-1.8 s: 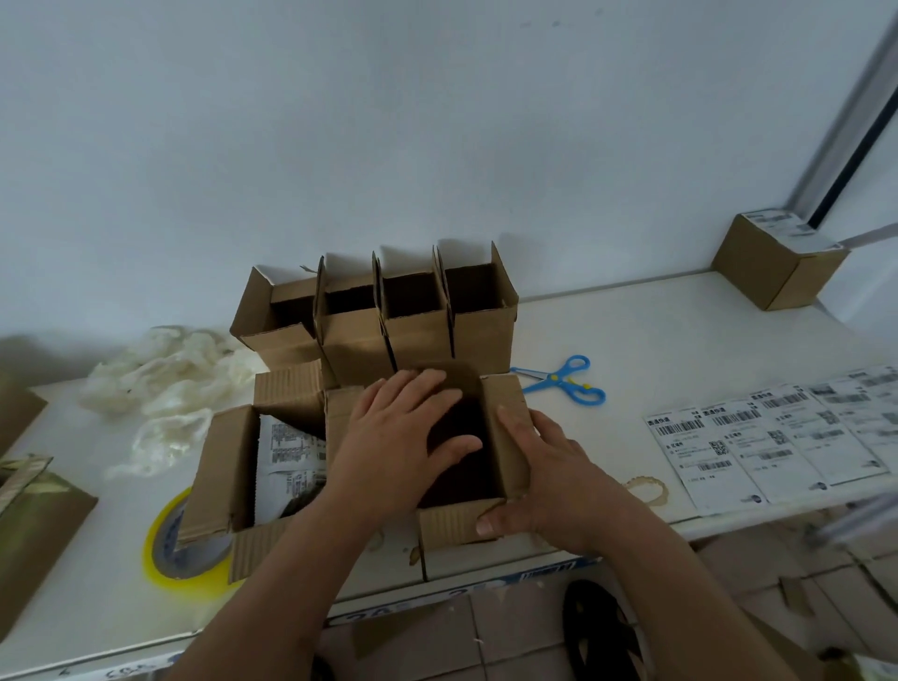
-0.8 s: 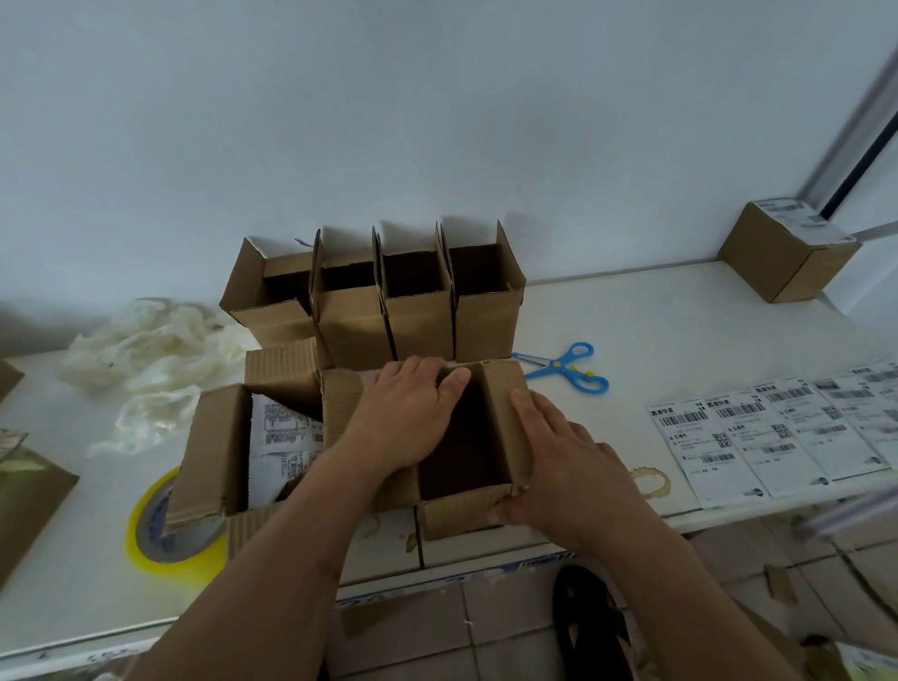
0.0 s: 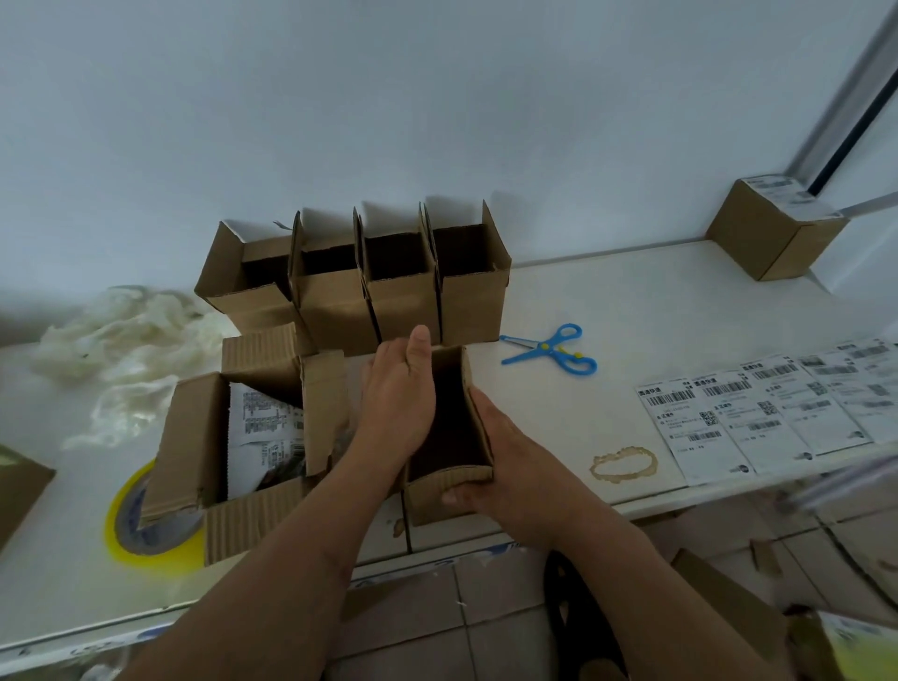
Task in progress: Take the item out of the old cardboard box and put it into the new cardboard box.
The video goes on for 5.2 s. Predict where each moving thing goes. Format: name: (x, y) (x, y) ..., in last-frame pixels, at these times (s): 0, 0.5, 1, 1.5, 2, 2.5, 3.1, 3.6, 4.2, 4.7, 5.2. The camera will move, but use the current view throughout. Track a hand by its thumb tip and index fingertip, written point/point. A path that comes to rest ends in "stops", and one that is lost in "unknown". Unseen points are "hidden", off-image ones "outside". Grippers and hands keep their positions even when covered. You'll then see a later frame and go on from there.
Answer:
small plain cardboard box: (446, 438) (439, 445) (391, 464) (386, 439) (386, 439) (386, 439) (386, 439) (386, 439) (443, 452) (439, 447) (367, 380)
worn open cardboard box: (253, 442) (253, 442) (267, 444) (260, 447) (269, 442) (272, 440) (267, 449) (249, 434) stops
colorful snack packet: (262, 438) (262, 438) (262, 438) (229, 447) (243, 442) (257, 443) (231, 411) (366, 360) (442, 418) (441, 427) (438, 427)
left hand: (419, 327)/(436, 360) (447, 339)/(445, 329) (260, 394)/(260, 396) (172, 421)/(195, 409) (187, 425)/(195, 413) (190, 427)/(175, 392) (173, 407)/(174, 380) (288, 364)/(297, 351) (415, 412)/(405, 389) (417, 417)/(409, 379) (263, 365)/(264, 365)
right hand: (437, 492)/(465, 378) (445, 474)/(486, 365) (364, 387)/(367, 386) (219, 405)/(262, 426) (214, 408)/(255, 406) (243, 400)/(268, 394) (252, 364)/(282, 356) (405, 305)/(420, 329) (458, 372)/(468, 380) (441, 382)/(460, 373) (327, 318)/(340, 338)

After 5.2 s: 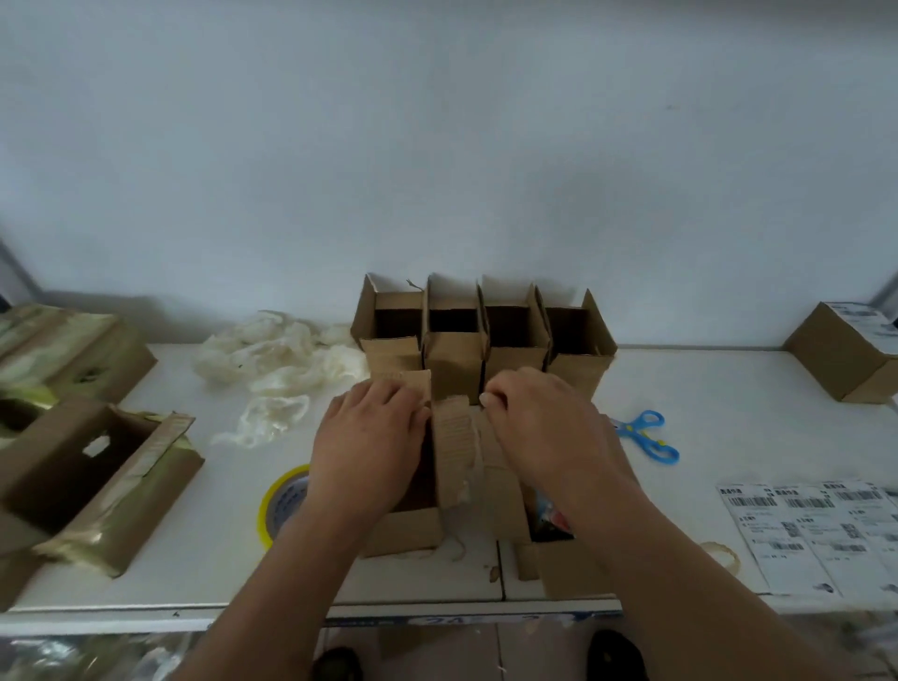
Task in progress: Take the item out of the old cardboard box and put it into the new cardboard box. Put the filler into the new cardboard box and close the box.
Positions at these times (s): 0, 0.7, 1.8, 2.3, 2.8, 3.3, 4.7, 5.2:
small plain cardboard box: (540, 522) (540, 522) (540, 522) (540, 522) (569, 508) (568, 507) (564, 504) (560, 503)
colorful snack packet: (550, 517) (550, 517) (550, 517) (550, 517) (550, 517) (550, 517) (545, 460) (543, 461)
crumpled white filler piece: (269, 418) (273, 416) (322, 382) (563, 430) (566, 457) (556, 448) (565, 464) (562, 461)
left hand: (420, 410)/(415, 409) (219, 415)/(224, 396) (238, 378)/(249, 372) (494, 433)/(501, 418) (549, 474)/(543, 440) (548, 473)/(541, 438) (562, 512)/(572, 516) (563, 512)/(576, 516)
right hand: (485, 383)/(487, 399) (264, 415)/(268, 390) (275, 359)/(294, 351) (556, 419)/(578, 439) (576, 449)/(587, 452) (564, 448)/(572, 457) (564, 453)/(560, 454) (557, 490)/(549, 470)

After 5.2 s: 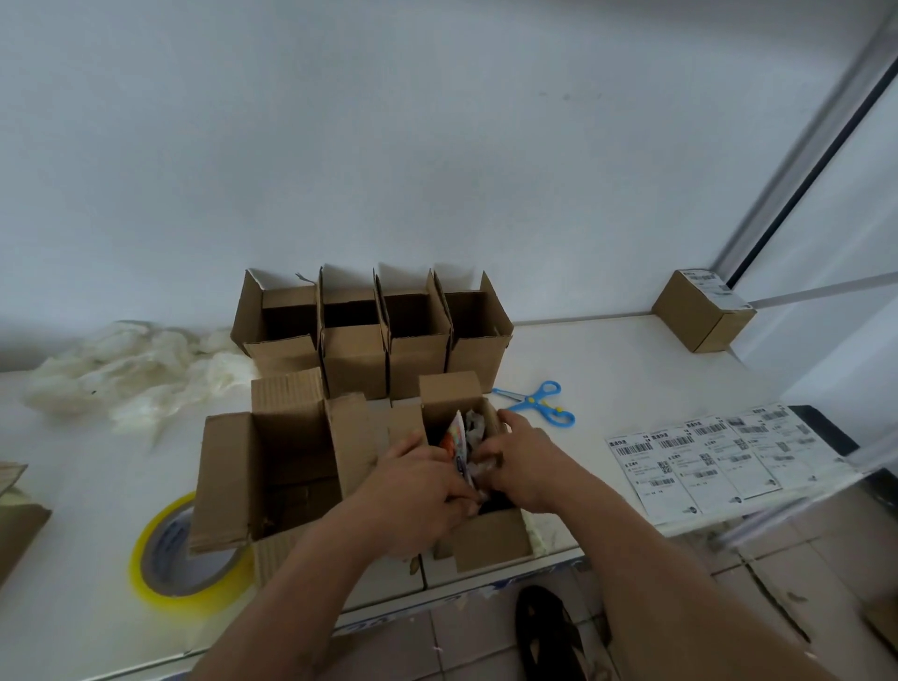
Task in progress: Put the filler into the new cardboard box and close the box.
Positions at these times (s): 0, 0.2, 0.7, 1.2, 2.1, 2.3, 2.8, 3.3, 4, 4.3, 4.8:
small plain cardboard box: (474, 484) (473, 483) (468, 477) (468, 475) (419, 491) stops
small white filler wad: (215, 341) (215, 341) (215, 341) (215, 341) (215, 341) (215, 341) (215, 341) (215, 341) (207, 344) (211, 352) (150, 349)
cream plastic filler clump: (227, 372) (227, 372) (227, 372) (227, 372) (227, 372) (227, 372) (215, 377) (192, 407) (178, 459) stops
left hand: (477, 493)/(490, 494) (478, 488)/(496, 488) (486, 524)/(494, 499) (484, 497)/(490, 490) (125, 412)/(132, 397) (100, 428)/(107, 416) (129, 400)/(132, 394) (93, 396)/(103, 394) (141, 392)/(154, 400) (159, 376)/(171, 384) (108, 375)/(126, 380)
right hand: (471, 472)/(463, 453) (473, 458)/(461, 448) (450, 446)/(469, 441) (463, 445)/(469, 427) (209, 361)/(212, 369) (161, 387)/(181, 377) (221, 387)/(235, 368) (172, 387)/(199, 387) (217, 358)/(221, 329) (216, 357)/(229, 347) (144, 334)/(163, 334)

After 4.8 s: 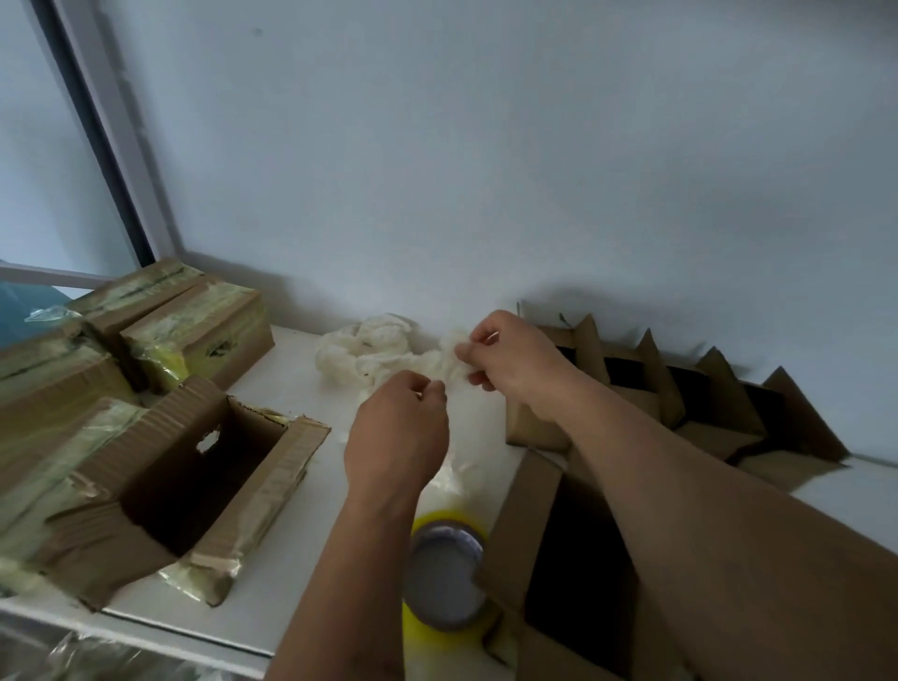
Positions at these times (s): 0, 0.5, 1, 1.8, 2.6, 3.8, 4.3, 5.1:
small plain cardboard box: (798, 673) (798, 673) outside outside (830, 674) (823, 648) (814, 629) (847, 661)
small white filler wad: (455, 357) (732, 439) (757, 609) (725, 607) (697, 585) stops
left hand: (433, 374)/(436, 382) (633, 442)/(632, 451) (747, 594)/(720, 528) (723, 571)/(708, 520) (705, 562)/(692, 514) (781, 637)/(716, 501) (755, 637)/(686, 488) (804, 546)/(753, 504)
right hand: (457, 342)/(468, 346) (766, 424)/(757, 408) (802, 610)/(787, 597) (757, 625)/(719, 553) (813, 614)/(768, 564) (771, 628)/(787, 511) (781, 594)/(798, 481) (852, 556)/(770, 516)

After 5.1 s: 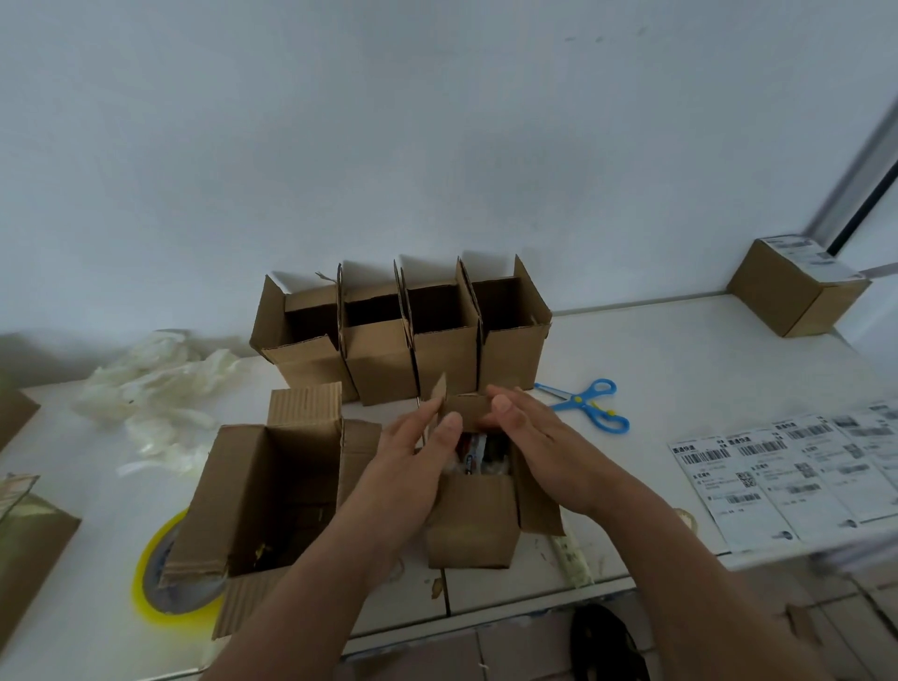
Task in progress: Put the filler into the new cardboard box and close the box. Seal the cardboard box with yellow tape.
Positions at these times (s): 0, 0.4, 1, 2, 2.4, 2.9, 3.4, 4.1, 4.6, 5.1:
small plain cardboard box: (477, 484) (487, 483) (472, 490) (473, 486) (459, 485) (454, 510) stops
yellow tape roll: (182, 571) (182, 571) (182, 571) (182, 571) (182, 571) (162, 578) (142, 585) (176, 615) (202, 672) (405, 488)
left hand: (450, 409)/(441, 387) (454, 434)/(451, 405) (446, 450)/(410, 419) (458, 473)/(434, 422) (444, 472)/(448, 447) (197, 532)/(212, 523) (33, 586)/(63, 562) (54, 578)/(82, 545) (22, 541)/(114, 544) (229, 453)/(323, 472)
right hand: (500, 399)/(486, 388) (543, 371)/(528, 362) (516, 411)/(494, 420) (480, 437)/(478, 422) (465, 429)/(482, 400) (309, 455)/(309, 439) (71, 640)/(97, 615) outside outside (416, 560)/(392, 487)

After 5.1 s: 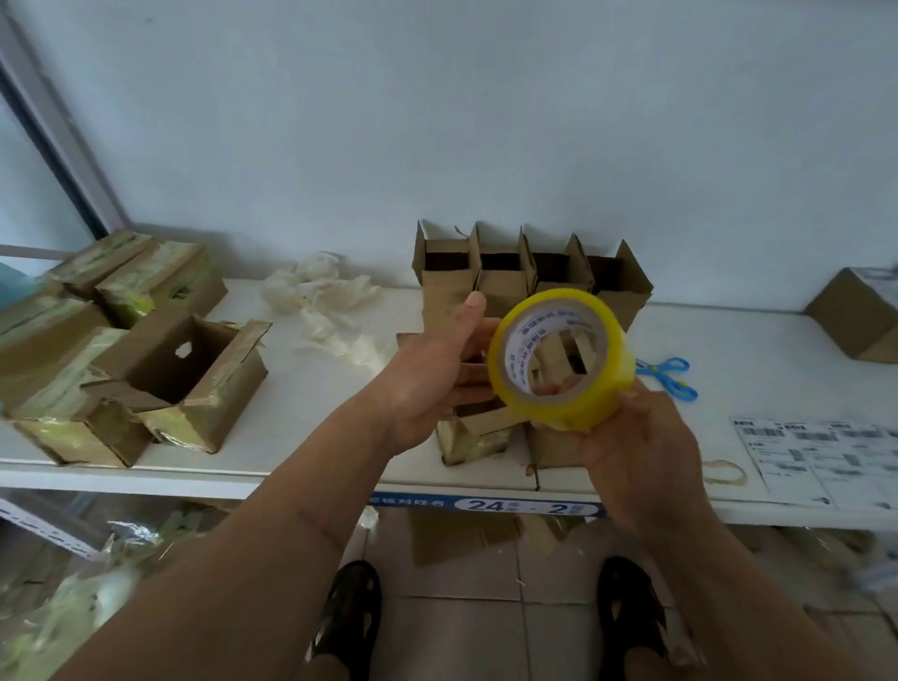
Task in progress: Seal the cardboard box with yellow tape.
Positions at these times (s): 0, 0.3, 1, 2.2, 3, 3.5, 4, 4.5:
yellow tape roll: (561, 359) (616, 342) (617, 314) (605, 392) (580, 396) (570, 398) (576, 395) (583, 409)
left hand: (479, 298)/(517, 332) (537, 295)/(563, 314) (563, 267)/(575, 268) (556, 309)/(562, 313) (541, 321)/(545, 326) (538, 325)/(541, 332) (548, 342)/(540, 351) (585, 353)/(567, 372)
right hand: (596, 374)/(569, 344) (666, 358)/(621, 317) (670, 321)/(672, 302) (623, 325)/(629, 334) (596, 316)/(597, 345) (591, 312)/(592, 334) (597, 308)/(594, 336) (607, 336)/(598, 357)

